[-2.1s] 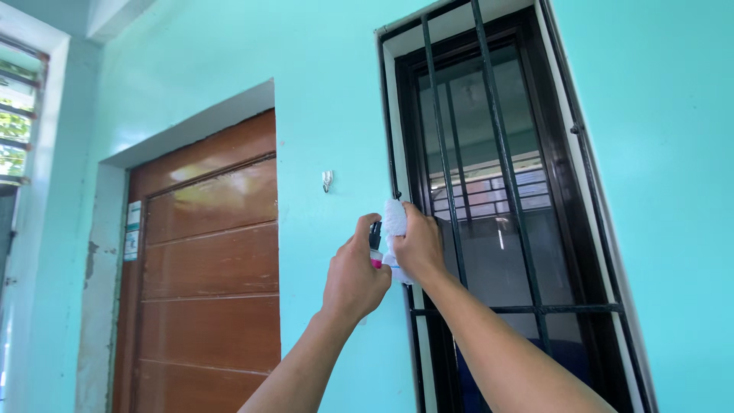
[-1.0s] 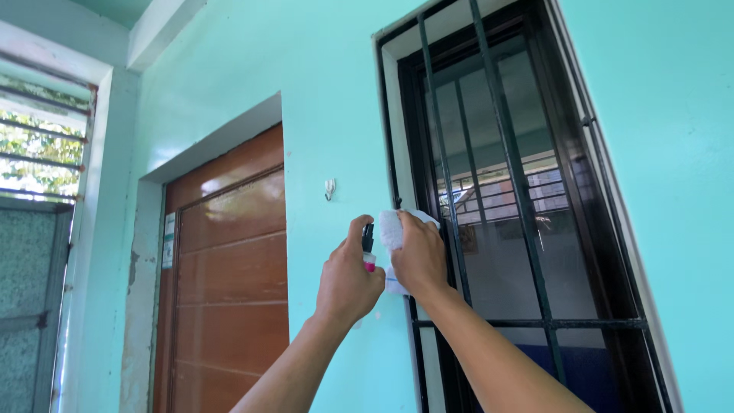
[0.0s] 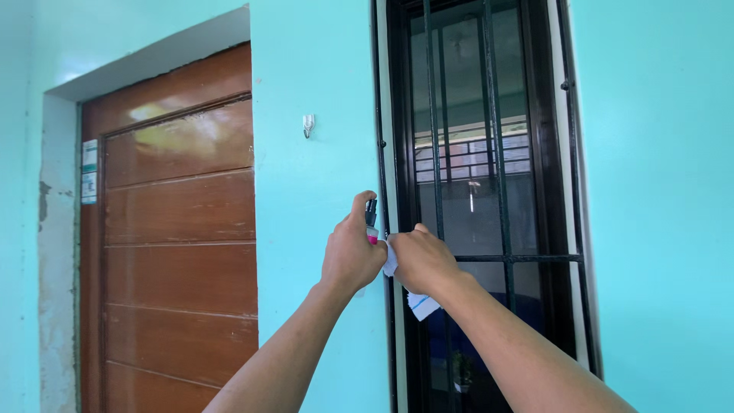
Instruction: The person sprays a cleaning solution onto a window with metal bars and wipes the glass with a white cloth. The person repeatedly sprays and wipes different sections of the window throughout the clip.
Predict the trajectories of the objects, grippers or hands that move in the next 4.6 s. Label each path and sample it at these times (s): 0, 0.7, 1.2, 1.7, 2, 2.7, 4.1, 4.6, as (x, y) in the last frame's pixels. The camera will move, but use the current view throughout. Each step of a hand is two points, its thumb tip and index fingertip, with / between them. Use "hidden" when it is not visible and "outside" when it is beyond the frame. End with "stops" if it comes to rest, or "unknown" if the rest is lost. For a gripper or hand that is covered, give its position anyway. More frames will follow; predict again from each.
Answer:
small spray bottle with pink label: (372, 239) (369, 260) (380, 278) (388, 291) (391, 298) (421, 295) (376, 284) (375, 281)
white cloth with blue stripe: (406, 275) (400, 261) (454, 267) (541, 281) (516, 284) (532, 295) (442, 280) (409, 273)
left hand: (376, 247)/(370, 194) (373, 267)/(371, 215) (385, 284)/(386, 228) (397, 297)/(396, 243) (399, 302)/(399, 252) (432, 300)/(430, 241) (383, 289)/(380, 239) (378, 283)/(378, 237)
right hand: (398, 264)/(399, 264) (408, 278)/(398, 246) (467, 290)/(447, 243) (557, 287)/(539, 249) (528, 288)/(517, 249) (529, 276)/(524, 252) (442, 265)/(444, 252) (406, 281)/(395, 251)

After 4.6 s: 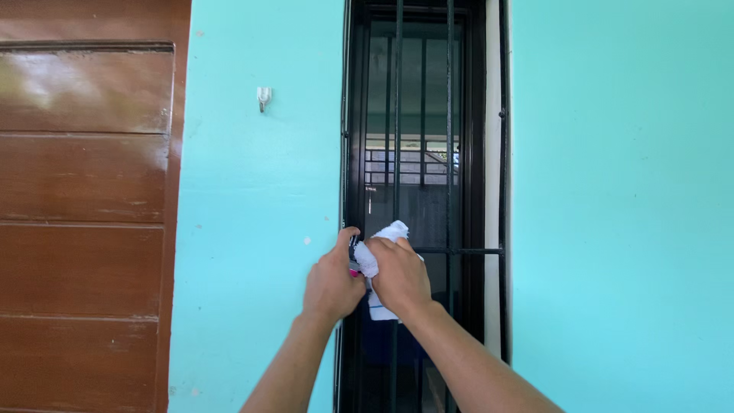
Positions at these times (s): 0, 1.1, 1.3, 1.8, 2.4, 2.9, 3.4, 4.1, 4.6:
small spray bottle with pink label: (352, 274) (446, 272) (446, 273) (414, 270) (412, 266) (454, 266) (446, 263) (436, 263) (435, 269)
white cloth with blue stripe: (380, 266) (503, 279) (504, 280) (470, 271) (487, 278) (495, 302) (495, 300) (490, 289) (482, 269)
left hand: (356, 276)/(355, 231) (457, 276)/(456, 232) (458, 276)/(455, 229) (418, 272)/(420, 228) (417, 270)/(416, 224) (469, 263)/(453, 216) (462, 255)/(451, 213) (451, 257)/(442, 222) (449, 267)/(443, 225)
right hand: (377, 273)/(366, 245) (502, 269)/(495, 242) (505, 270)/(499, 243) (472, 257)/(470, 239) (491, 276)/(477, 238) (505, 318)/(486, 265) (501, 313)/(484, 264) (498, 297)/(485, 253) (492, 268)/(485, 231)

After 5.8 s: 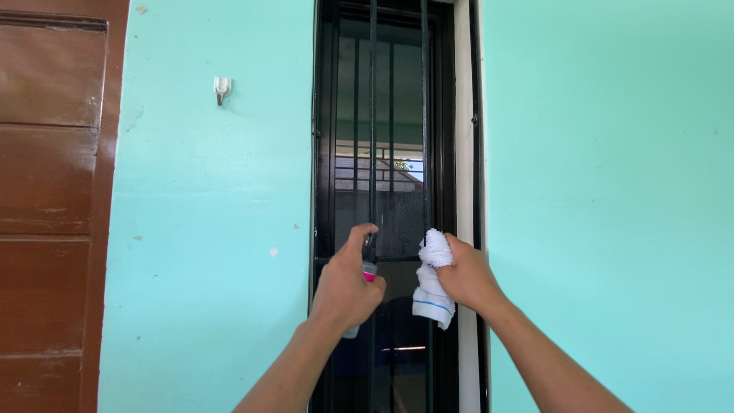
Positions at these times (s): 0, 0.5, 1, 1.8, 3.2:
small spray bottle with pink label: (365, 282) (357, 287) (356, 291) (352, 288) (348, 283)
white cloth with blue stripe: (434, 279) (450, 286) (440, 289) (418, 239) (418, 228)
left hand: (376, 281)/(369, 227) (371, 287)/(361, 237) (370, 281)/(360, 234) (359, 283)/(352, 237) (355, 283)/(351, 237)
right hand: (435, 263)/(431, 246) (455, 302)/(447, 250) (440, 303)/(437, 265) (399, 261)/(418, 224) (404, 249)/(418, 219)

